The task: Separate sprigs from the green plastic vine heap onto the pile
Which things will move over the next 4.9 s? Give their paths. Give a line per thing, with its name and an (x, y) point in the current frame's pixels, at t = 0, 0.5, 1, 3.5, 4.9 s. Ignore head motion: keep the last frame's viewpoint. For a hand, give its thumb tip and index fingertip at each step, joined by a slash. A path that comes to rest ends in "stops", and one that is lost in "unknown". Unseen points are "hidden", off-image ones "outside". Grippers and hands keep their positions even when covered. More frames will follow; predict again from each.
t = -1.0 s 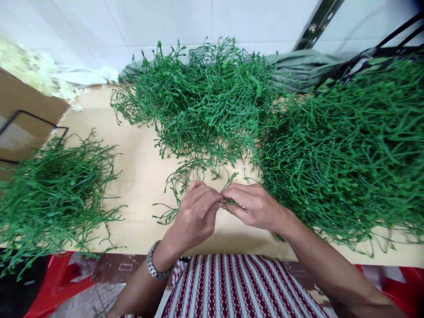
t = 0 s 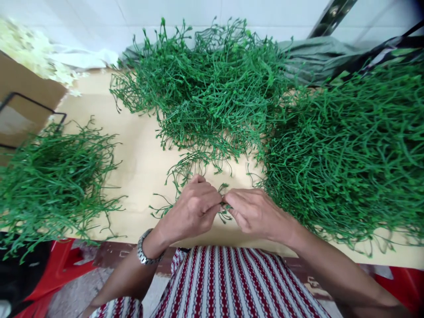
green plastic vine sprig: (224, 205) (231, 207) (230, 195) hidden hidden
green plastic vine sprig: hidden hidden hidden (218, 180) (221, 197)
left hand: (220, 202)/(215, 215) (223, 202)/(223, 219) (226, 198)/(230, 196) (219, 157)/(210, 147) (214, 193)/(220, 195)
right hand: (235, 205)/(233, 215) (231, 212)/(237, 221) (228, 193)/(222, 197) (324, 186)/(309, 167) (227, 195)/(219, 198)

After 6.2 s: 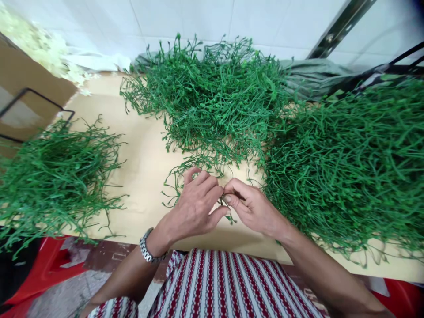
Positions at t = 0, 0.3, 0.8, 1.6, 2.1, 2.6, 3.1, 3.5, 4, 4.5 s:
green plastic vine sprig: (225, 202) (223, 201) (225, 207) (222, 204) (227, 216) (228, 220) (230, 210) (227, 208) (230, 205) (215, 206)
left hand: (227, 201)/(221, 198) (219, 200)/(214, 210) (221, 202)/(221, 204) (220, 200)/(218, 204) (228, 211)/(213, 219) (224, 211)/(208, 221) (219, 204)/(209, 213) (222, 203)/(214, 211) (217, 204)/(219, 204) (211, 189)/(206, 199)
right hand: (227, 196)/(229, 202) (230, 205)/(228, 209) (241, 200)/(240, 207) (225, 203)/(220, 206) (227, 206)/(226, 213) (225, 211)/(230, 214) (242, 196)/(248, 198) (222, 211)/(225, 205) (229, 198)/(228, 202) (225, 209)/(227, 217)

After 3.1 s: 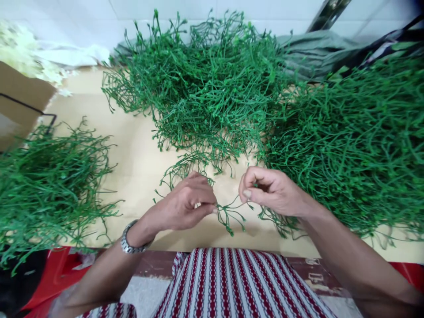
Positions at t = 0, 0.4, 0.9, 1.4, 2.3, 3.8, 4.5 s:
green plastic vine sprig: (230, 210) (227, 208) (229, 205) (214, 207) (216, 204) (219, 199) (220, 209)
left hand: (218, 204)/(208, 215) (220, 204)/(213, 212) (215, 206)/(218, 205) (208, 189)/(204, 200) (218, 195)/(218, 199) (220, 189)/(215, 201) (206, 182)/(206, 192)
right hand: (241, 194)/(248, 196) (221, 211)/(224, 205) (228, 198)/(227, 201) (224, 210)/(227, 217) (216, 204)/(219, 206) (226, 197)/(225, 193) (225, 206)/(226, 213)

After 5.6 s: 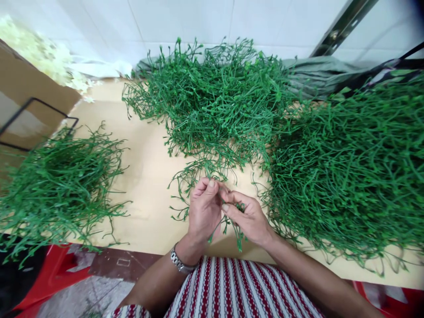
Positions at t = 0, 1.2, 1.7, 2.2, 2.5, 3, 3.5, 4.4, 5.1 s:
green plastic vine sprig: hidden hidden hidden (216, 216) (208, 230) (223, 232) (214, 214) (218, 214) (219, 216)

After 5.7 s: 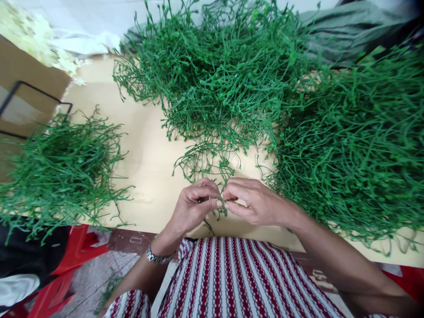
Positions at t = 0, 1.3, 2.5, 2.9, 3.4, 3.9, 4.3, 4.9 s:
green plastic vine sprig: (221, 202) (220, 201) (225, 193) (227, 193) (235, 202) (238, 207) (221, 197) (229, 190)
left hand: (227, 202)/(226, 203) (228, 204)/(226, 205) (226, 192)/(227, 177) (230, 196)/(236, 194) (216, 209)/(213, 221) (218, 220)/(210, 231) (230, 193)/(228, 197) (232, 184)/(233, 182)
right hand: (227, 202)/(229, 206) (228, 200)/(227, 199) (221, 197)/(220, 193) (226, 196)/(224, 199) (230, 214)/(241, 227) (234, 222)/(247, 225) (239, 210)/(239, 219) (234, 193)/(233, 196)

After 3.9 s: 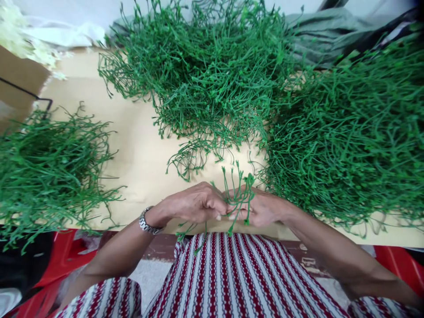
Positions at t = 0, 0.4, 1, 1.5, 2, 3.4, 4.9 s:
green plastic vine sprig: (232, 201) (215, 192) (223, 186) (224, 187) (226, 203) (223, 190) (230, 191)
left hand: (213, 215)/(206, 226) (224, 187)/(222, 192) (225, 180)/(226, 177) (232, 193)/(223, 187) (226, 218)/(211, 217) (222, 188)/(221, 186) (230, 201)/(217, 202)
right hand: (229, 216)/(241, 219) (234, 203)/(234, 213) (227, 188)/(227, 191) (231, 190)/(223, 188) (230, 211)/(237, 220) (224, 195)/(215, 191) (232, 195)/(232, 200)

